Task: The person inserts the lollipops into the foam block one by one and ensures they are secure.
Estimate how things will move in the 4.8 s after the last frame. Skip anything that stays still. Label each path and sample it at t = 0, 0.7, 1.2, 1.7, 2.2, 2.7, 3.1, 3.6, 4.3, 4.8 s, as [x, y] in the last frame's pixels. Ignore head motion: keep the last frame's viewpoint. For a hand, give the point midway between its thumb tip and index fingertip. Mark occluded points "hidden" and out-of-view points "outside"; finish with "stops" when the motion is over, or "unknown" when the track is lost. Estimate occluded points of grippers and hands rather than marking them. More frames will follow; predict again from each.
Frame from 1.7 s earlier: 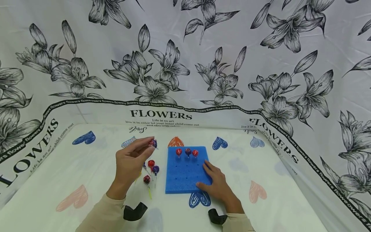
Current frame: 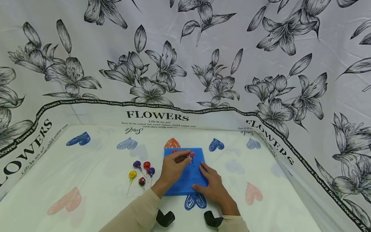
purple lollipop with pink top: [191, 155] [193, 159] stops
left hand: [187, 156] [191, 158] [192, 159] [192, 161] [191, 162] [188, 161] [175, 154] [152, 147] [129, 148] [126, 154]

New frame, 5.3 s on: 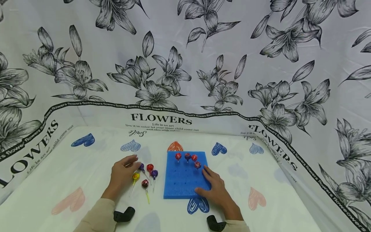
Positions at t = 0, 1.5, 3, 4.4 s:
purple lollipop with pink top: [141, 166] [130, 150] [160, 143] [187, 158]
left hand: [134, 160] [126, 150] [156, 144] [183, 159]

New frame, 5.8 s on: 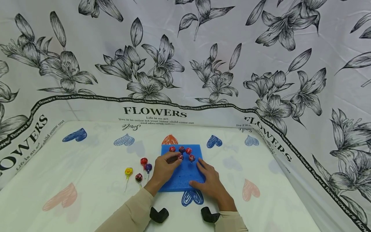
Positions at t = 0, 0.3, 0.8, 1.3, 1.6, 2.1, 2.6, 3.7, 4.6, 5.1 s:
yellow lollipop: [129, 171] [129, 171] [129, 171] [129, 171] [129, 171] [129, 171] [129, 171] [129, 171] [130, 172] [124, 162]
left hand: [176, 157] [176, 157] [172, 154] [156, 149] [141, 141] [112, 140] [116, 149] [125, 164] [128, 166] [121, 160]

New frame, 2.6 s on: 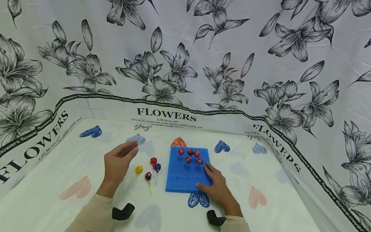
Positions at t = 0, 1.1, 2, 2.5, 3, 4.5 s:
yellow lollipop: [139, 169] [139, 169] [141, 169] [136, 159] [133, 156] [153, 148]
left hand: [130, 147] [136, 162] [138, 164] [133, 158] [129, 155] [148, 148]

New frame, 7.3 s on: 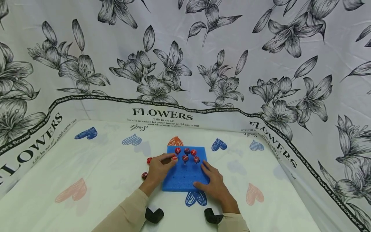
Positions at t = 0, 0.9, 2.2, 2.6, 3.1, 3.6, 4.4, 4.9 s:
dark red lollipop with yellow stick: [144, 176] [144, 176] [144, 176] [144, 176] [145, 176] [146, 175] [140, 166] [144, 161]
left hand: [171, 158] [170, 157] [138, 159] [138, 166] [143, 174] [144, 176] [137, 167] [141, 161]

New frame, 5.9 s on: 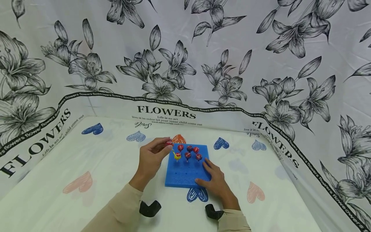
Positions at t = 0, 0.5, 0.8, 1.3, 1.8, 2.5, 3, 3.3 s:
dark red lollipop with yellow stick: [169, 143] [188, 143] [195, 148] [198, 160] [197, 164] [198, 167] [198, 167] hidden
left hand: [166, 144] [185, 142] [192, 148] [196, 160] [196, 164] [196, 167] [197, 165] [196, 162]

